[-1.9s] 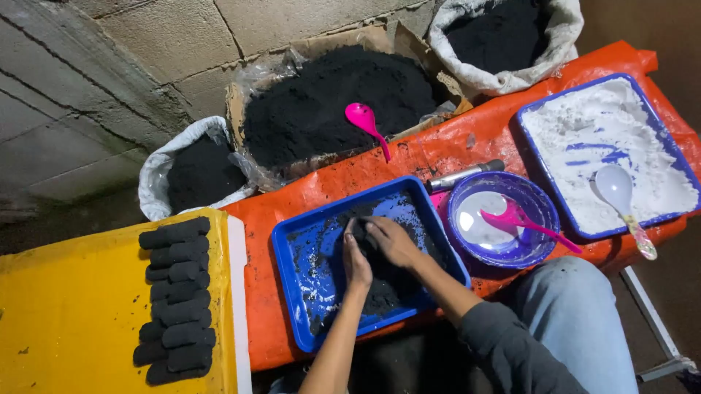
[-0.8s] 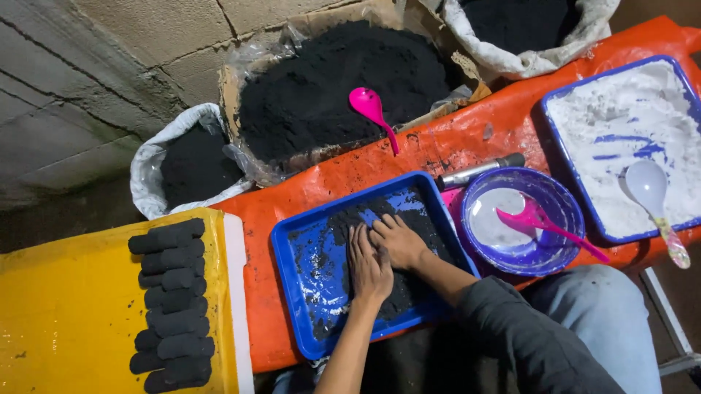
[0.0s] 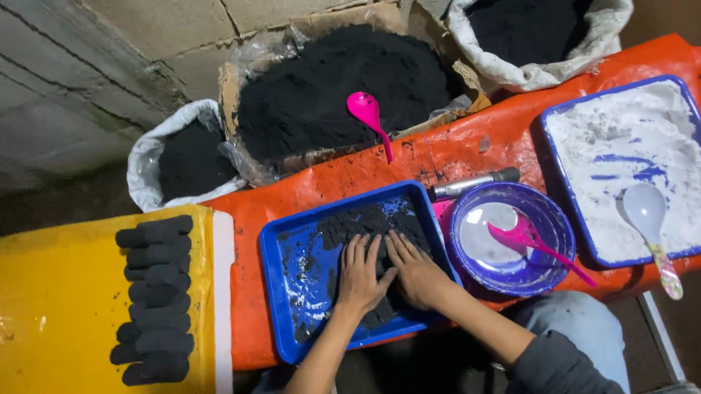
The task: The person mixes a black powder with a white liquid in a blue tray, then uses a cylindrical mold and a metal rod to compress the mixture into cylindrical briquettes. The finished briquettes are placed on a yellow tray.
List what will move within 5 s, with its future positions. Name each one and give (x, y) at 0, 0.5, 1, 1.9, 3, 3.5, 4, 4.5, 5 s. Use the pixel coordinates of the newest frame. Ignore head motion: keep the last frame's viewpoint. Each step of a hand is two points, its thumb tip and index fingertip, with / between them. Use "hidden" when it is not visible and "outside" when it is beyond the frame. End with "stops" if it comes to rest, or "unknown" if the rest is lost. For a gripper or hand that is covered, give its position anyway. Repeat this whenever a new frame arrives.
damp black powder mixture: (378, 257) (379, 251) (373, 262) (360, 274) (366, 267) (357, 268) (364, 270) (365, 267) (354, 260)
left hand: (396, 268)/(379, 237) (387, 253)/(376, 263) (374, 280)/(365, 245) (332, 297)/(336, 258) (330, 292)/(338, 264) (331, 267)/(332, 247) (317, 255)/(324, 244) (322, 252)/(329, 244) (320, 252)/(316, 234)
right hand: (403, 284)/(388, 241) (401, 270)/(391, 236) (383, 310)/(369, 239) (359, 289)/(354, 248) (365, 261)/(363, 247) (364, 242)/(371, 216) (351, 292)/(344, 256) (362, 258)/(356, 241) (360, 233)/(372, 205)

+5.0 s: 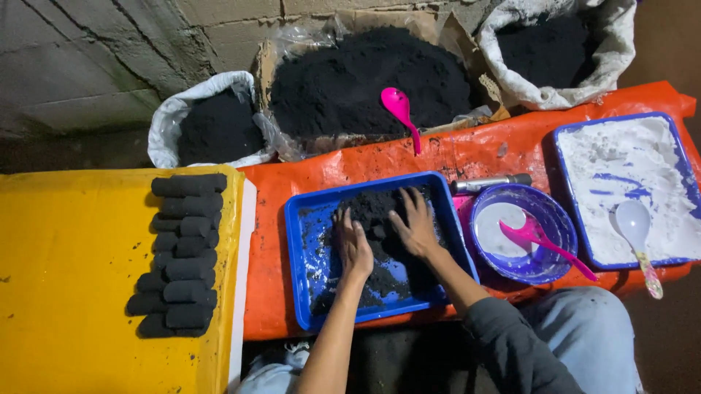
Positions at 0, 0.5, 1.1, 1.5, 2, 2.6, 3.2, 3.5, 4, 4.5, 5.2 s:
damp black powder mixture: (381, 235) (388, 256) (386, 245) (390, 257) (388, 252) (387, 248) (387, 257) (384, 243) (388, 257) (395, 252) (387, 244)
left hand: (354, 222)/(348, 207) (362, 221)/(369, 213) (354, 217)/(353, 204) (358, 213)/(371, 196) (368, 219)/(366, 205) (367, 224)/(362, 210) (378, 226)/(367, 209) (363, 221)/(346, 205) (368, 219)/(378, 207) (365, 248)/(359, 227) (379, 247)/(358, 222)
right hand: (389, 212)/(400, 188) (376, 253)/(381, 237) (407, 234)/(403, 220) (374, 240)/(374, 208) (372, 233)/(370, 224) (375, 266)/(391, 203) (373, 239)/(368, 225) (402, 231)/(421, 199) (381, 236)/(378, 220) (360, 305)/(355, 243) (380, 265)/(373, 229)

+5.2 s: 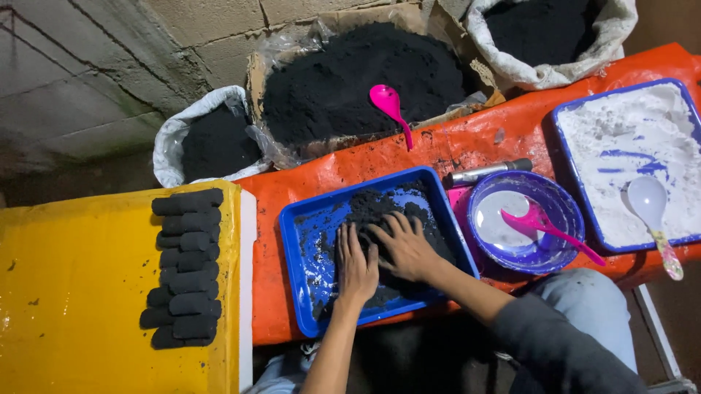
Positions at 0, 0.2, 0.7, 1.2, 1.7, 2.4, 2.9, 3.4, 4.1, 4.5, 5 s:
shiny metal cylindrical mold: (478, 174) (478, 174) (478, 174) (478, 174) (478, 174) (478, 174) (478, 174) (478, 174) (465, 173) (460, 165) (409, 175)
damp black powder mixture: (383, 243) (388, 241) (399, 242) (397, 244) (406, 231) (408, 231) (404, 228) (406, 238) (412, 246) (411, 248) (403, 247)
left hand: (373, 246)/(353, 223) (387, 240)/(358, 213) (410, 240)/(404, 209) (407, 221)/(397, 221) (394, 213)/(380, 193) (414, 220)/(401, 226) (395, 240)/(384, 219) (417, 247)/(418, 220) (402, 236)/(405, 210) (400, 236)/(403, 213) (375, 222)/(373, 200)
right hand: (380, 264)/(369, 228) (405, 260)/(395, 214) (422, 236)/(416, 231) (425, 245)/(423, 234) (421, 261)/(420, 251) (434, 255)/(440, 252) (400, 247)/(410, 246) (413, 272)/(420, 273) (466, 181)/(470, 171) (459, 175)/(455, 163) (414, 184)/(407, 165)

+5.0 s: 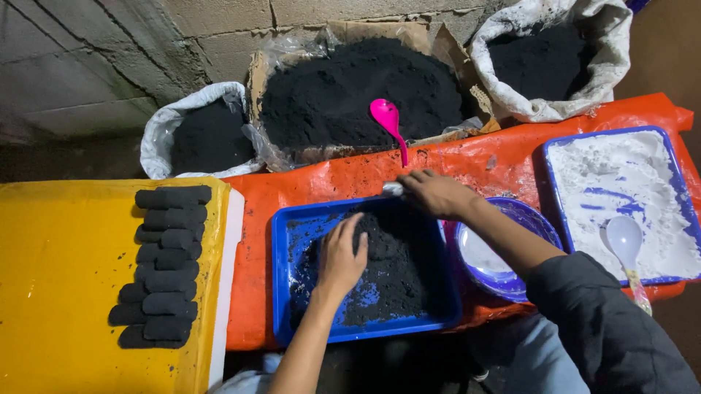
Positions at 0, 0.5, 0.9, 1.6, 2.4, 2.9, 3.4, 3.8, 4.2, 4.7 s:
shiny metal cylindrical mold: (401, 190) (355, 246) (346, 258) (338, 273) (359, 282) stops
dark metal plunger rod: hidden (383, 242) (367, 253) (326, 233) stops
left hand: (364, 235)/(364, 213) (339, 260)/(335, 238) (344, 275)/(341, 251) (354, 285)/(349, 270) (378, 290)/(369, 275) (377, 297)/(363, 266) (365, 292)/(359, 272) (358, 293)/(359, 277) (365, 290)/(364, 275) (364, 294)/(361, 277)
right hand: (405, 200)/(400, 180) (375, 265)/(381, 243) (395, 266)/(391, 255) (358, 231)/(354, 214) (376, 255)/(372, 247) (394, 215)/(381, 222) (370, 224)/(361, 249) (364, 245)/(358, 269) (372, 253)/(368, 252) (382, 270)/(377, 252)

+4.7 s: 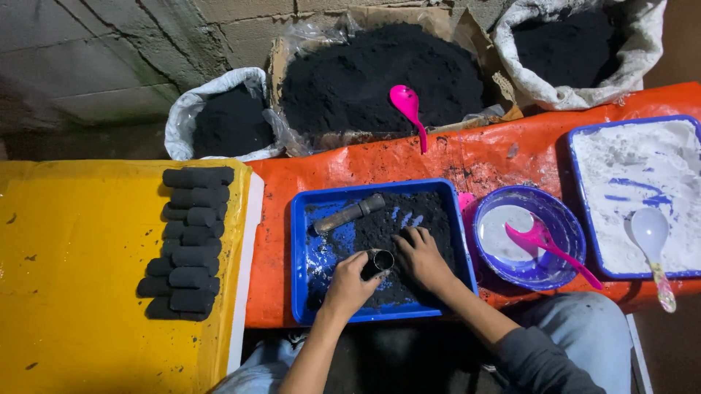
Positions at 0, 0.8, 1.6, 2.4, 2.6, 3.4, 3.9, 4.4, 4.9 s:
shiny metal cylindrical mold: (379, 263) (381, 262) (389, 245) (380, 263) (374, 265) (348, 251) (373, 257) (386, 256) (386, 255)
left hand: (383, 276)/(381, 259) (384, 275)/(380, 252) (388, 262)/(366, 236) (378, 281)/(381, 253) (384, 278)/(384, 253) (361, 262)/(357, 242) (384, 271)/(386, 250) (393, 266)/(396, 244) (389, 263)/(392, 243)
right hand: (400, 255)/(395, 238) (398, 210)/(392, 219) (412, 259)/(410, 235) (388, 282)/(388, 256) (393, 279)/(389, 238) (382, 262)/(371, 250) (408, 231)/(417, 232) (407, 228)/(413, 234) (407, 206)/(395, 216)

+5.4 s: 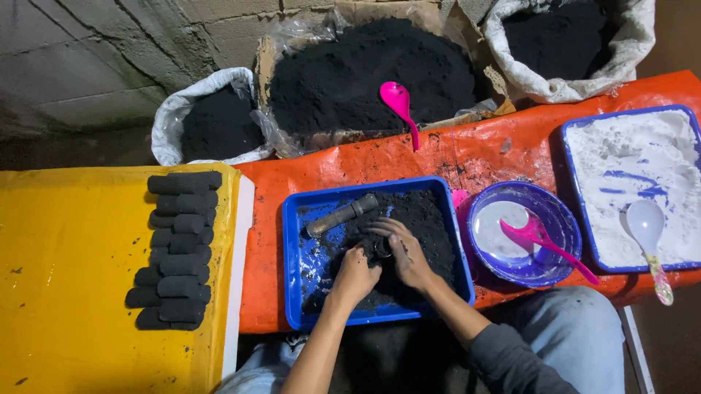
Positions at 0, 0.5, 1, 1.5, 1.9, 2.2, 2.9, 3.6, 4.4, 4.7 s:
right hand: (393, 233)/(370, 229) (391, 269)/(394, 220) (403, 241)/(407, 247) (390, 217)/(379, 236) (391, 229)/(378, 233) (388, 287)/(387, 229) (411, 217)/(402, 234) (384, 237)/(377, 222) (376, 254)/(376, 235) (382, 254)/(380, 233)

